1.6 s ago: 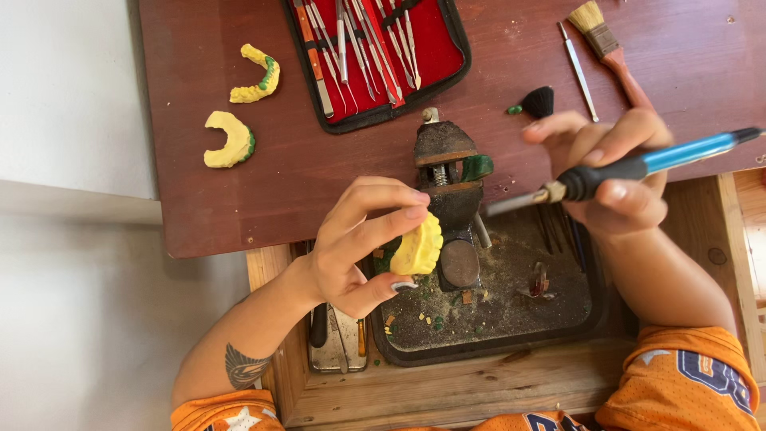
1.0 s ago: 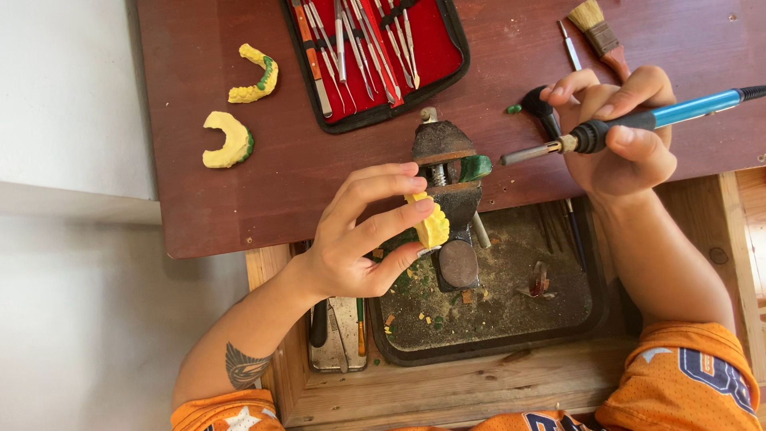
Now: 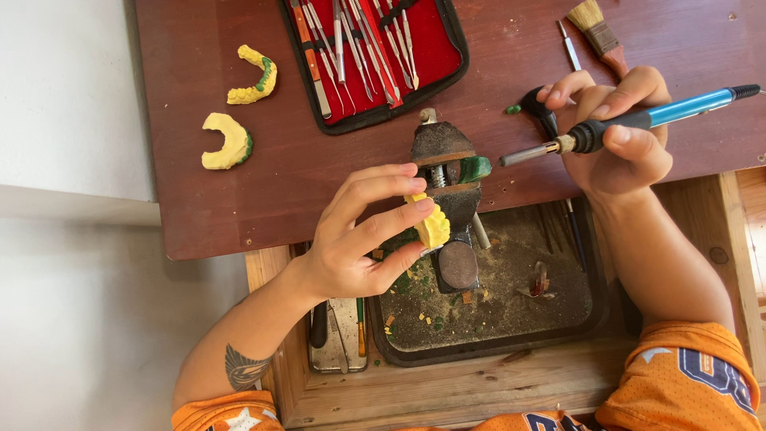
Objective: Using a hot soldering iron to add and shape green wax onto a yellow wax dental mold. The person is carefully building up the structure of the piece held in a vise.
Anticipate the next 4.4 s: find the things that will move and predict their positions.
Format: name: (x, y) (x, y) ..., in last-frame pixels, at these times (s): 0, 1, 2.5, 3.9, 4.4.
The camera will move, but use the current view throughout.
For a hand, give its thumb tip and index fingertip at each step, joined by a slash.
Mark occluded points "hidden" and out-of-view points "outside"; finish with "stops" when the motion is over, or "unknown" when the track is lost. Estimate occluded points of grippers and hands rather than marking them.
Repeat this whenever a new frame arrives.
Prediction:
blue soldering iron: (627, 125) (627, 123) (630, 123) (595, 197) (593, 197)
left hand: (427, 237)/(426, 210) (429, 237)/(426, 210) (430, 238)/(428, 211) (406, 257)/(429, 209) (409, 252)/(432, 211)
right hand: (614, 137)/(609, 116) (614, 136)/(610, 115) (616, 136)/(611, 117) (574, 219)/(571, 189) (572, 219)/(571, 189)

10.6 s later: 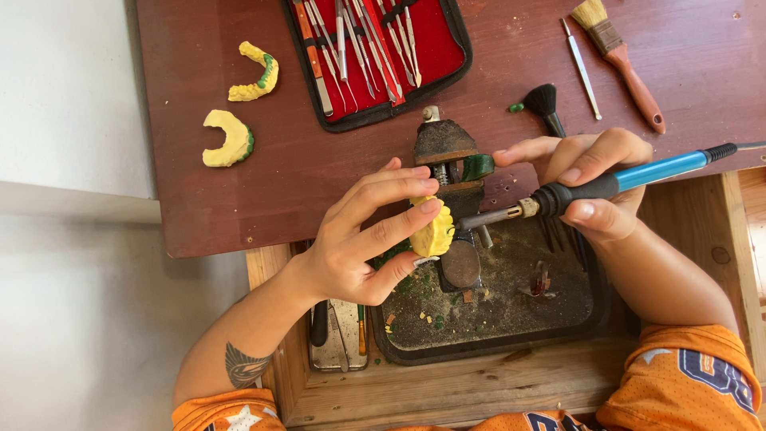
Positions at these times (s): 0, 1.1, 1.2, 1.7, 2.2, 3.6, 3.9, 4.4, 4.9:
left hand: (419, 250)/(434, 209) (417, 247)/(435, 209) (417, 247)/(435, 209) (419, 244)/(435, 209) (421, 247)/(434, 209) (420, 248)/(435, 210) (420, 247)/(435, 209) (420, 248)/(435, 210) (404, 264)/(433, 207)

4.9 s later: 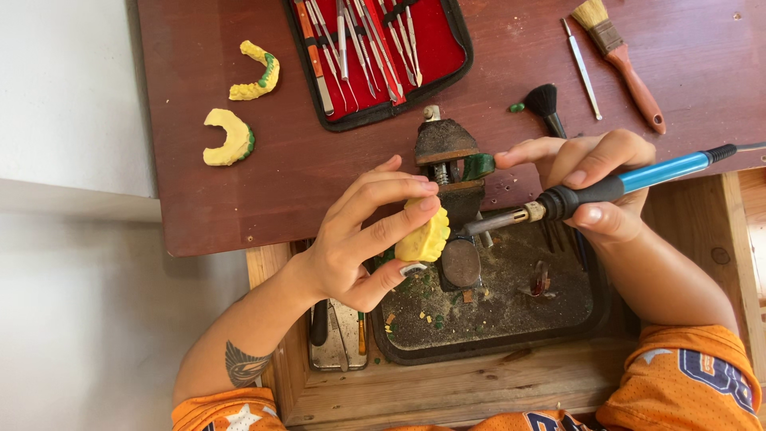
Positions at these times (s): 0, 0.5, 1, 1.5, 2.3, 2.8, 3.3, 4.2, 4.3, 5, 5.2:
yellow dental mold: (425, 235) (422, 235) (423, 234) (424, 234) (426, 234) (425, 235) (433, 229) stops
blue soldering iron: (601, 192) (594, 194) (592, 192) (592, 190) (592, 189) (609, 173) (628, 132) (636, 117) stops
left hand: (404, 263)/(433, 206) (402, 262)/(433, 208) (403, 262)/(434, 208) (403, 262)/(434, 208) (405, 262)/(436, 208) (407, 260)/(430, 209) (422, 241)/(432, 217) (432, 235)/(433, 213) stops
right hand: (582, 215)/(579, 186) (573, 217)/(571, 188) (573, 213)/(569, 185) (572, 213)/(569, 185) (573, 212)/(571, 181) (594, 191)/(586, 165) (615, 159)/(609, 121) (620, 135)/(615, 111) stops

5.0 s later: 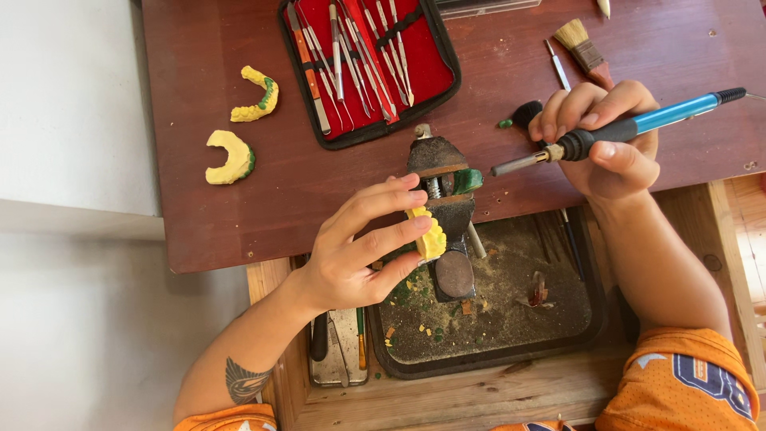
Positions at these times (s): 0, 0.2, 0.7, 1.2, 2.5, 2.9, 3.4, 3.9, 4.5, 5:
yellow dental mold: (430, 236) (430, 236) (430, 234) (430, 234) (427, 235) (410, 258) stops
blue soldering iron: (615, 132) (616, 131) (617, 132) (618, 132) (615, 132) (604, 187) (572, 215) stops
left hand: (426, 248)/(426, 225) (426, 248)/(426, 225) (426, 248)/(421, 225) (426, 248)/(420, 225) (421, 251)/(417, 224) (388, 288)/(414, 234) (379, 281)/(417, 227) (374, 285)/(418, 227) (374, 284)/(418, 227) (380, 271)/(419, 227)
right hand: (599, 151)/(593, 128) (599, 150)/(594, 127) (601, 151)/(596, 128) (602, 150)/(599, 127) (599, 149)/(596, 126) (581, 219)/(584, 181) (554, 244)/(555, 210) (552, 245)/(552, 212) (549, 245)/(550, 213) (551, 239)/(553, 206)

